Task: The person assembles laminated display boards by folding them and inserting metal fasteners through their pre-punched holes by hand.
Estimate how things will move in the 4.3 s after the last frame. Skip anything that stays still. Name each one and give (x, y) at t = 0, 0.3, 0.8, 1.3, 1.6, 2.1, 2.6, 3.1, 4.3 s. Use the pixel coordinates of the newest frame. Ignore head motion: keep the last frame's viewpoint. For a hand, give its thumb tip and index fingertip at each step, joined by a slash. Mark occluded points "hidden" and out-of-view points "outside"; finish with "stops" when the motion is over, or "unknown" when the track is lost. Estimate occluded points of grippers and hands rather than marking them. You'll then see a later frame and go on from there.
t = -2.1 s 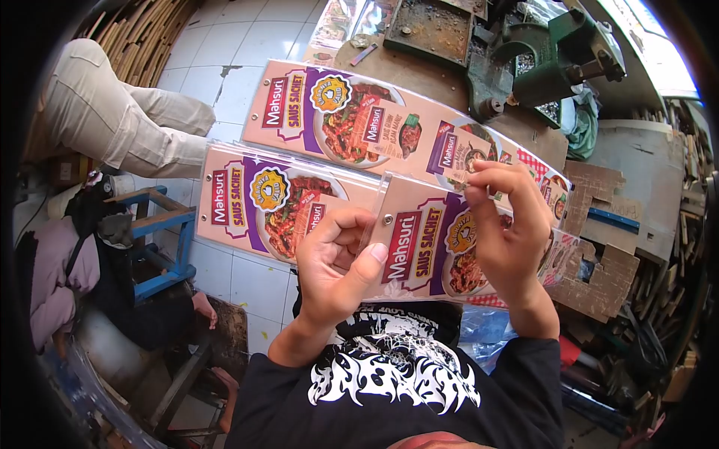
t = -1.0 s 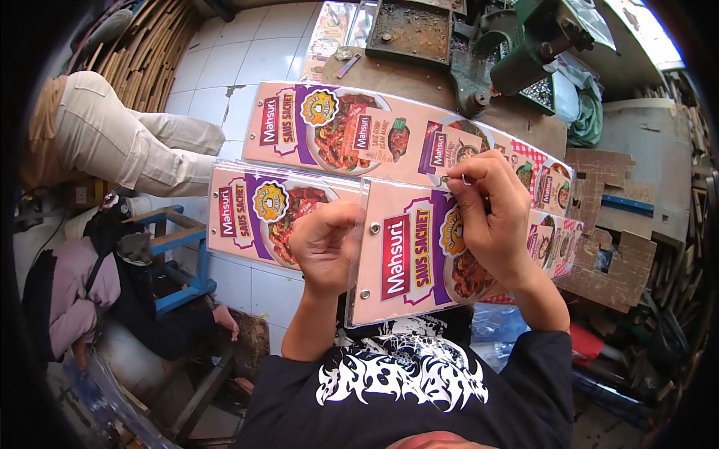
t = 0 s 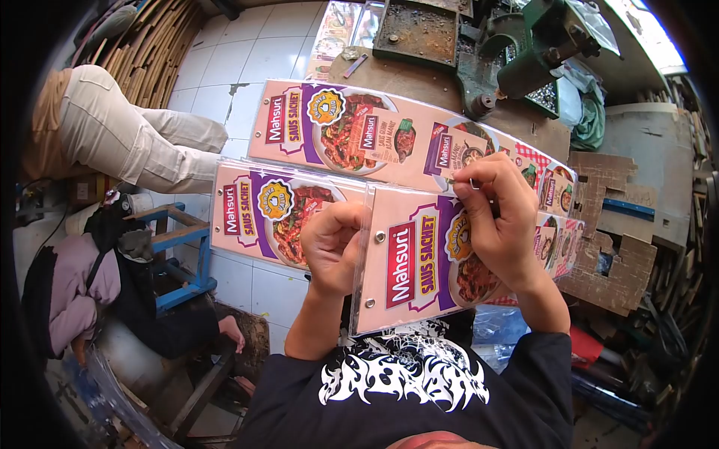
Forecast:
pink laminated Mahsuri display board: (472, 254) (470, 252) (469, 246) (472, 213) (456, 209) (457, 198) (458, 200) (457, 199) (469, 213)
small bent metal wire fastener: (453, 181) (453, 180) (459, 176) (473, 135) (428, 203) (388, 223) (384, 237) (383, 232) hidden
left hand: (364, 226)/(365, 217) (367, 228)/(385, 219) (328, 203)/(334, 201) (380, 250)/(386, 210) (378, 247)/(371, 195) (380, 257)/(373, 205) (385, 274)/(375, 217) (365, 244)/(381, 219) (398, 229)/(389, 202)
right hand: (460, 186)/(463, 177) (459, 185)/(463, 178) (464, 178)/(467, 170) (475, 143)/(479, 136) (445, 197)/(438, 187) (407, 227)/(397, 215) (402, 242)/(396, 226) (401, 238)/(391, 224) (453, 157)/(459, 150)

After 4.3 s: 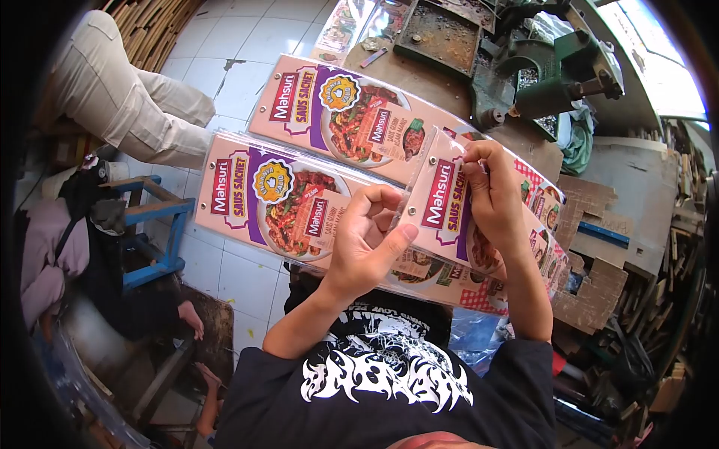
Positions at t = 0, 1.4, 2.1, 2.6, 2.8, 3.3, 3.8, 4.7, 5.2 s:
pink laminated Mahsuri display board: (477, 219) (453, 259) (462, 261) (462, 263) (462, 263) (465, 264) (463, 263) (453, 264) (453, 265)
small bent metal wire fastener: hidden (438, 230) (415, 221) (419, 222) (422, 224) (421, 225) (423, 218) (430, 222) (422, 229)
left hand: (410, 226)/(402, 199) (383, 243)/(391, 204) (397, 253)/(404, 211) (397, 253)/(402, 208) (400, 253)/(403, 210) (402, 254)/(406, 211) (399, 251)/(402, 211) (389, 234)/(398, 215) (388, 233)/(398, 210)
right hand: (466, 164)/(473, 158) (447, 226)/(445, 212) (430, 228)/(431, 214) (432, 231)/(436, 224) (435, 229)/(437, 224) (436, 242)/(438, 232) (434, 226)/(439, 221) (439, 227)/(443, 216) (433, 236)/(437, 225)

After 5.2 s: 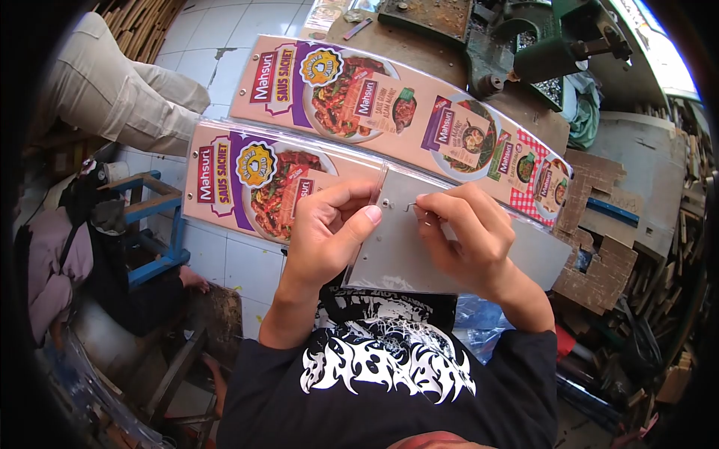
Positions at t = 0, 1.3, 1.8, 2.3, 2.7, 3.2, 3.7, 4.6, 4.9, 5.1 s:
left hand: (375, 212)/(386, 186) (392, 218)/(389, 195) (376, 222)/(377, 188) (374, 218)/(374, 179) (378, 214)/(374, 166) (375, 212)/(381, 159) (377, 220)/(372, 160) (376, 210)/(381, 186) (381, 207)/(387, 193) (378, 207)/(384, 196)
right hand: (426, 213)/(428, 201) (418, 220)/(418, 208) (454, 187)/(463, 183) (455, 203)/(454, 193) (458, 196)/(461, 186) (457, 194)/(461, 185) (466, 185)/(473, 183) (464, 187)/(469, 181) (461, 188)/(466, 182) (475, 181)/(479, 179)

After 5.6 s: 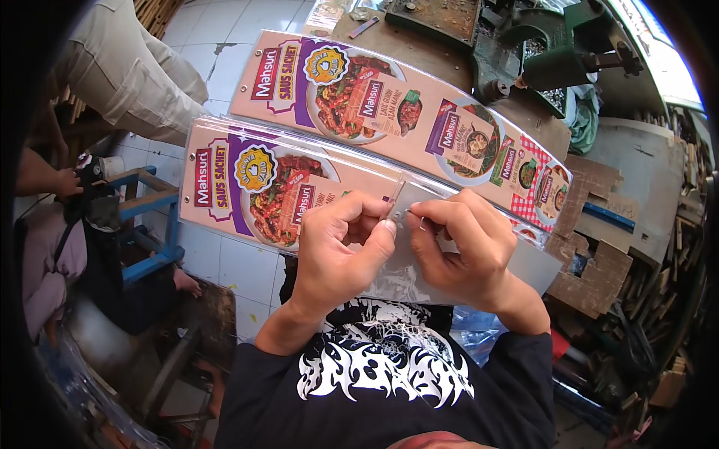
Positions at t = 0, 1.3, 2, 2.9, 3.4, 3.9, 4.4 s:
pink laminated Mahsuri display board: (461, 253) (462, 252) (462, 253) (458, 247) (464, 237) stops
small bent metal wire fastener: (409, 213) (407, 210) (407, 210) hidden hidden (433, 241) (421, 242)
left hand: (389, 226)/(392, 217) (389, 226)/(390, 215) (389, 226)/(392, 217) (368, 196)/(373, 194) (360, 268)/(347, 212) (397, 246)/(404, 214) (399, 255)/(399, 213)
right hand: (420, 221)/(423, 213) (419, 218)/(424, 214) (423, 217)/(422, 211) (475, 187)/(482, 185) (486, 176)/(491, 173) (439, 231)/(452, 230) (427, 238)/(431, 235)

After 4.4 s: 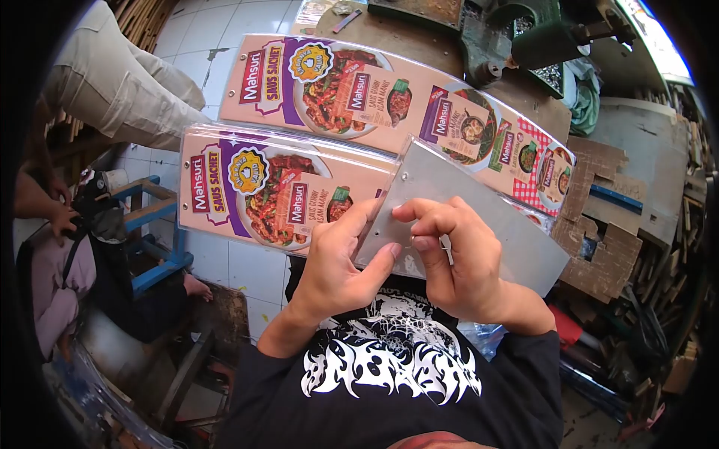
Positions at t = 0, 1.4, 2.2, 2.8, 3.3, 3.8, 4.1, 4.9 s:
pink laminated Mahsuri display board: (466, 222) (456, 227) (504, 218) (405, 213) (379, 206) stops
left hand: (394, 249)/(392, 205) (379, 186)/(371, 151) (384, 203)/(397, 185) (202, 170)/(212, 148) (540, 395)/(558, 431) (455, 349)/(482, 372) (374, 191)/(376, 149) (247, 69)/(235, 56)
right hand: (420, 230)/(422, 227) (527, 205)/(529, 205) (647, 211)/(642, 213) (588, 217)/(582, 213) (604, 214)/(598, 210) (578, 198)/(575, 195) (529, 207)/(529, 205) (579, 192)/(576, 191)

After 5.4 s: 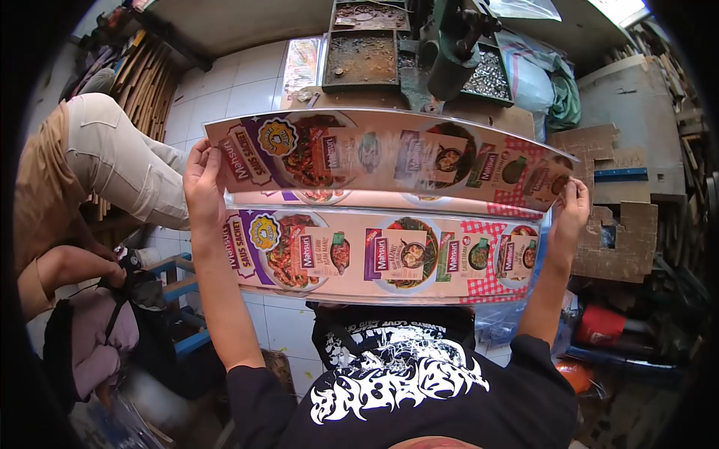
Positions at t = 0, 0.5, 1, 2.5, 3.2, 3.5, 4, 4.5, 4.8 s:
pink laminated Mahsuri display board: (384, 157) (453, 210) (443, 237) stops
small bent metal wire fastener: hidden hidden (403, 234) (355, 254) (358, 255) (357, 251) (354, 245) (354, 243) (350, 250)
left hand: (213, 148)/(216, 135) (284, 215)/(286, 174) (357, 258)/(356, 218) (357, 277)/(351, 232) (358, 282)/(349, 236) (356, 284)/(345, 238) (353, 274)/(348, 233) (353, 274)/(340, 229) (353, 280)/(339, 234)
right hand: (572, 182)/(569, 178) (612, 205)/(609, 201) (411, 226)/(408, 220) (384, 267)/(364, 246) (392, 273)/(365, 250) (389, 273)/(364, 251) (379, 262)/(361, 239) (375, 255)/(361, 234) (382, 274)/(360, 246)

